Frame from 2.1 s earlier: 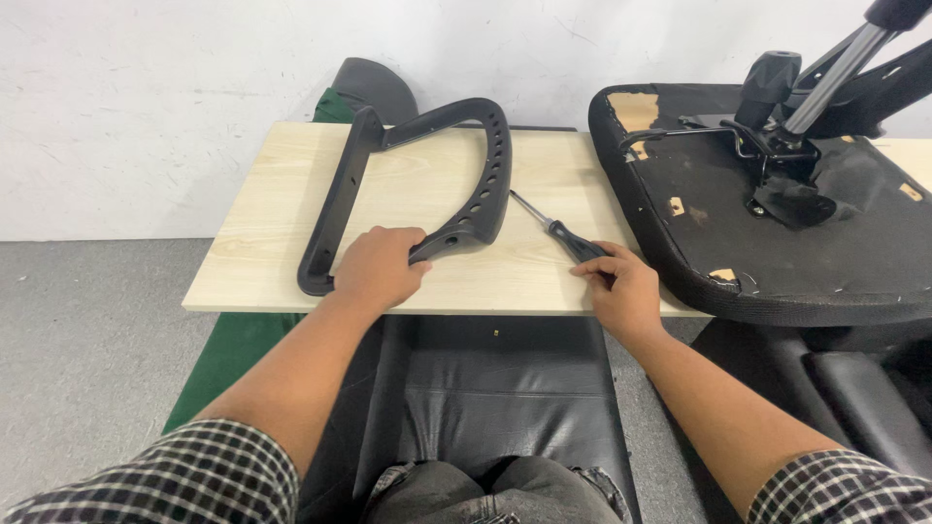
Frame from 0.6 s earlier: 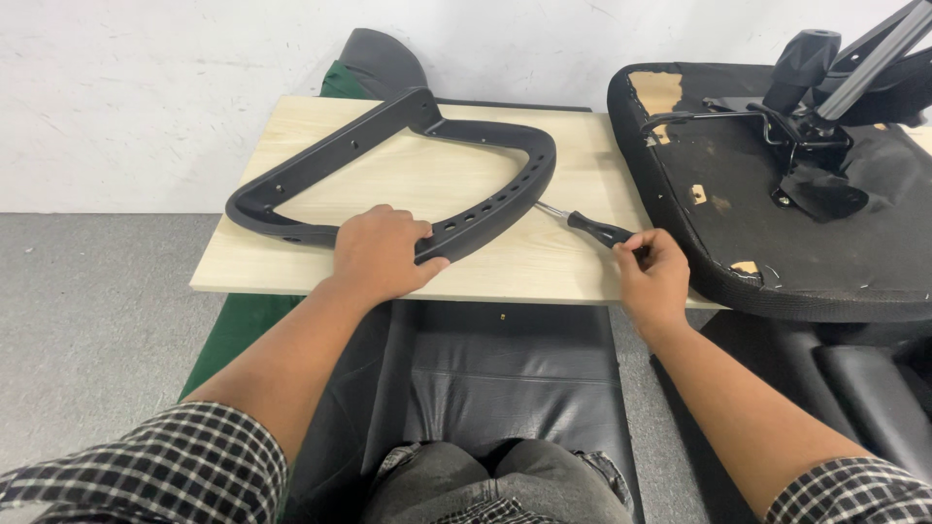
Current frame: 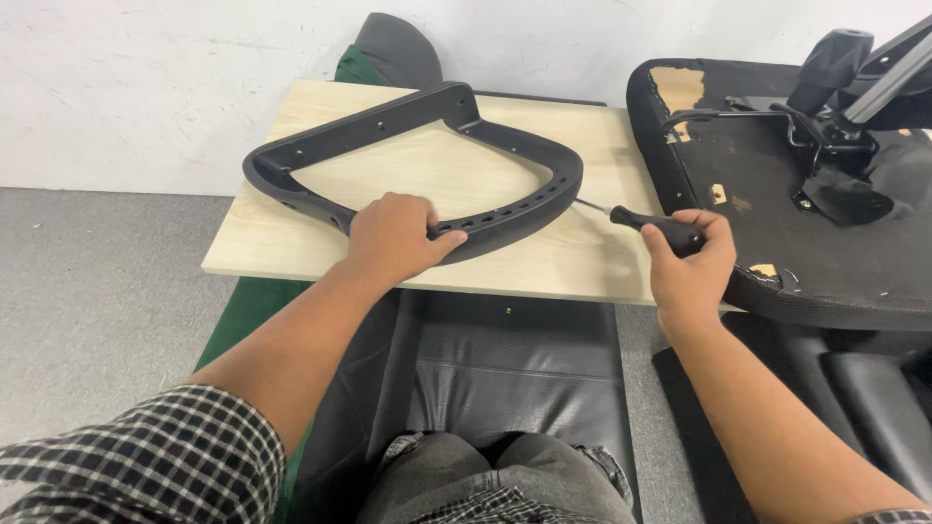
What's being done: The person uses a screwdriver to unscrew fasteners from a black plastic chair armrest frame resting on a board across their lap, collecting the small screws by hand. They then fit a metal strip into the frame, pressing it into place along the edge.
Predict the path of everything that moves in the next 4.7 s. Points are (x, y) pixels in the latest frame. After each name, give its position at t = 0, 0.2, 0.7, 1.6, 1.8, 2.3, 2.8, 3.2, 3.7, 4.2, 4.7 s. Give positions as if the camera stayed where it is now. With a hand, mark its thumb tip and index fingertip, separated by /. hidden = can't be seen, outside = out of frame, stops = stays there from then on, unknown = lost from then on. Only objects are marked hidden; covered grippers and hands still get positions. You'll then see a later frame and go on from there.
black-handled screwdriver: (633, 220) (643, 184) (555, 130) (498, 134) (498, 131) (482, 136) (482, 141) (489, 138) (483, 147) (485, 129) (479, 132)
left hand: (463, 240)/(431, 218) (500, 270)/(475, 217) (506, 239)/(491, 222) (515, 248)/(487, 223) (513, 258)/(485, 222) (503, 264)/(486, 224) (506, 271)/(482, 221) (504, 260)/(483, 222) (501, 272)/(482, 228) (498, 249)/(481, 238) (510, 250)/(478, 240)
right hand: (646, 227)/(675, 216) (661, 167)/(696, 141) (561, 95)/(585, 39) (478, 93)/(495, 68) (476, 94)/(502, 70) (458, 99)/(476, 100) (434, 88)/(493, 105) (486, 99)/(476, 114) (446, 109)/(490, 116) (471, 108)/(490, 105) (442, 98)/(501, 112)

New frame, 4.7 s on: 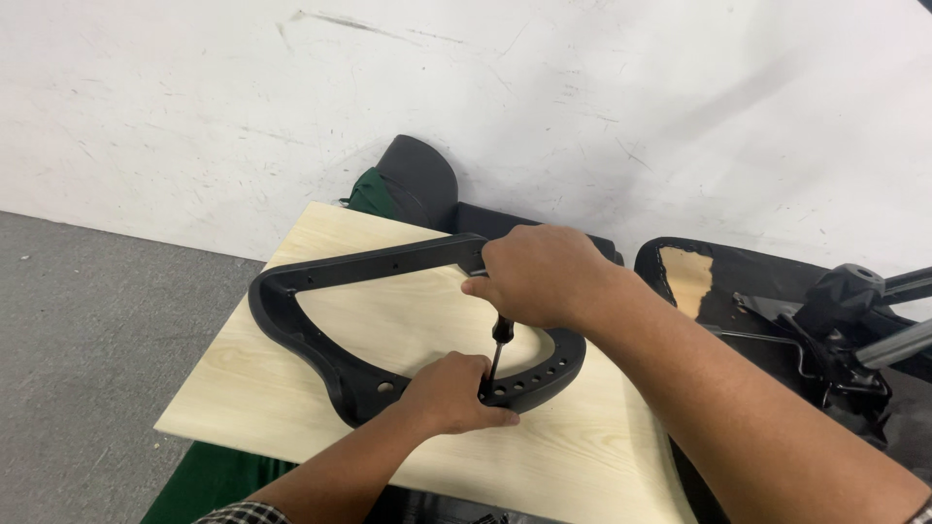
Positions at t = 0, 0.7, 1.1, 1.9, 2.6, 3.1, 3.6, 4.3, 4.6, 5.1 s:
left hand: (513, 429)/(482, 396) (508, 442)/(484, 391) (507, 442)/(483, 391) (509, 453)/(484, 411) (518, 446)/(481, 417) (516, 461)/(478, 410) (524, 461)/(478, 421) (513, 448)/(481, 411) (515, 449)/(476, 414) (515, 449)/(487, 413)
right hand: (471, 287)/(530, 310) (492, 291)/(537, 296) (522, 311)/(505, 307) (503, 311)/(503, 307) (482, 277)/(496, 269) (489, 291)/(484, 271) (483, 304)/(485, 272) (487, 307)/(496, 281) (513, 291)/(502, 263) (483, 305)/(481, 281)

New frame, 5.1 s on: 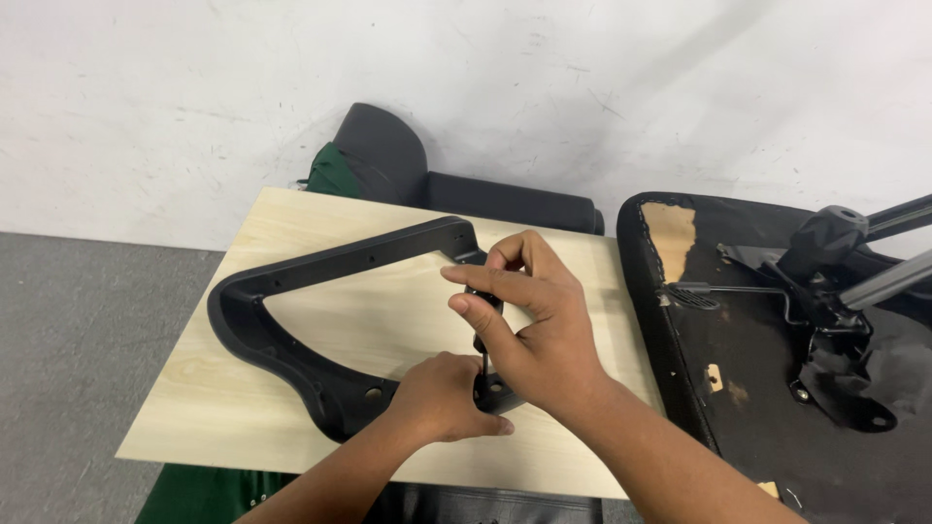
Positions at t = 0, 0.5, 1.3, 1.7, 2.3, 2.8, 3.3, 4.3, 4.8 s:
black plastic armrest frame: (389, 327) (382, 331) (383, 325) (393, 325) (404, 329) (415, 329) (400, 331) stops
black-handled screwdriver: (482, 335) (479, 329) (483, 330) (500, 327) (518, 333) (525, 339) (502, 337) stops
right hand: (453, 304)/(448, 276) (480, 292)/(450, 269) (474, 293)/(473, 254) (511, 292)/(492, 256) (514, 302)/(503, 268) (503, 314)/(497, 278) (491, 282)/(474, 247) (492, 283)/(486, 255) (485, 295)/(487, 261)

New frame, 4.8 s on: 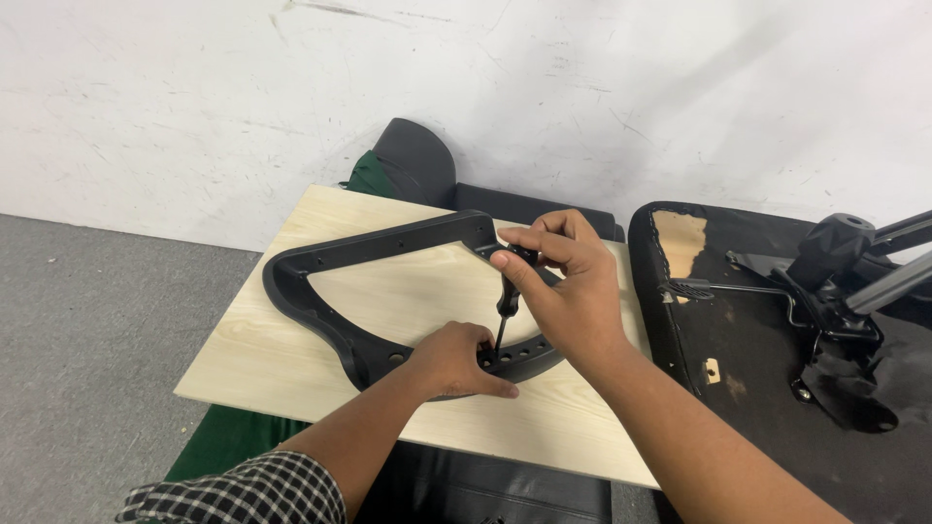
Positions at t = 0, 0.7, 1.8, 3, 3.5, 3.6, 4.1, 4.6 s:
right hand: (496, 261)/(501, 233) (489, 260)/(495, 242) (494, 263)/(531, 272) (514, 276)/(506, 288) (512, 261)/(516, 274) (526, 273)/(519, 288) (506, 250)/(509, 256) (520, 255)/(532, 218)

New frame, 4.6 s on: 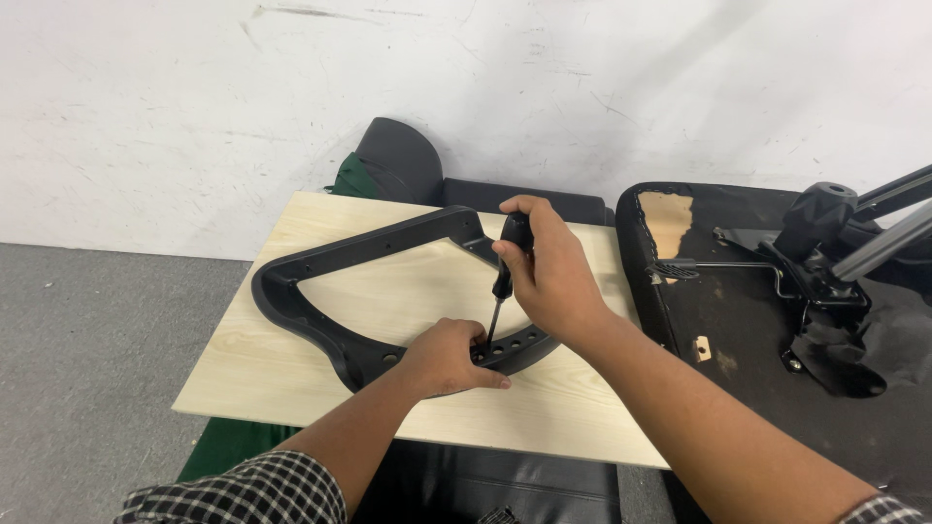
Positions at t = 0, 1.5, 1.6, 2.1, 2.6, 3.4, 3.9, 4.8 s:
black-handled screwdriver: (504, 282) (492, 293) (491, 292) (497, 292) (496, 296) (499, 294) (517, 304) (571, 296)
left hand: (506, 394)/(478, 360) (500, 387)/(485, 355) (500, 387)/(486, 356) (499, 388)/(482, 350) (499, 389)/(480, 354) (495, 390)/(478, 355) (496, 390)/(482, 350) (487, 349)/(486, 348)
right hand: (501, 251)/(510, 213) (476, 250)/(475, 227) (486, 242)/(475, 216) (492, 240)/(488, 218) (479, 252)/(483, 236) (509, 239)/(488, 208) (528, 278)/(529, 275) (612, 283)/(603, 284)

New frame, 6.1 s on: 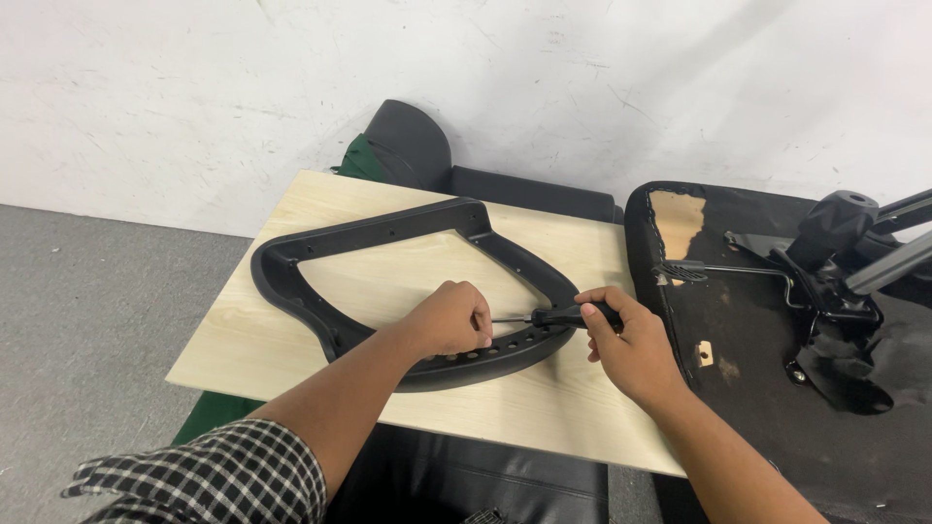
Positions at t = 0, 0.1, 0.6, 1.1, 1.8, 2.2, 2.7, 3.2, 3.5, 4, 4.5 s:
black-handled screwdriver: (555, 316) (556, 315) (556, 306) (548, 272) (521, 277) (517, 282) (489, 274) (475, 273) (477, 273) (491, 275) (495, 281)
left hand: (483, 343)/(479, 343) (494, 348)/(489, 343) (506, 383)/(478, 353) (509, 375)/(483, 342) (511, 369)/(479, 346) (512, 375)/(475, 349) (514, 365)/(478, 339) stops
right hand: (584, 307)/(578, 305) (582, 307)/(576, 304) (582, 297)/(585, 298) (573, 251)/(585, 233) (532, 250)/(545, 229) (526, 253)/(536, 227) (480, 238)/(494, 235) (450, 238)/(462, 234) (471, 240)/(456, 200) (499, 229)/(487, 195) (493, 235)/(487, 209)

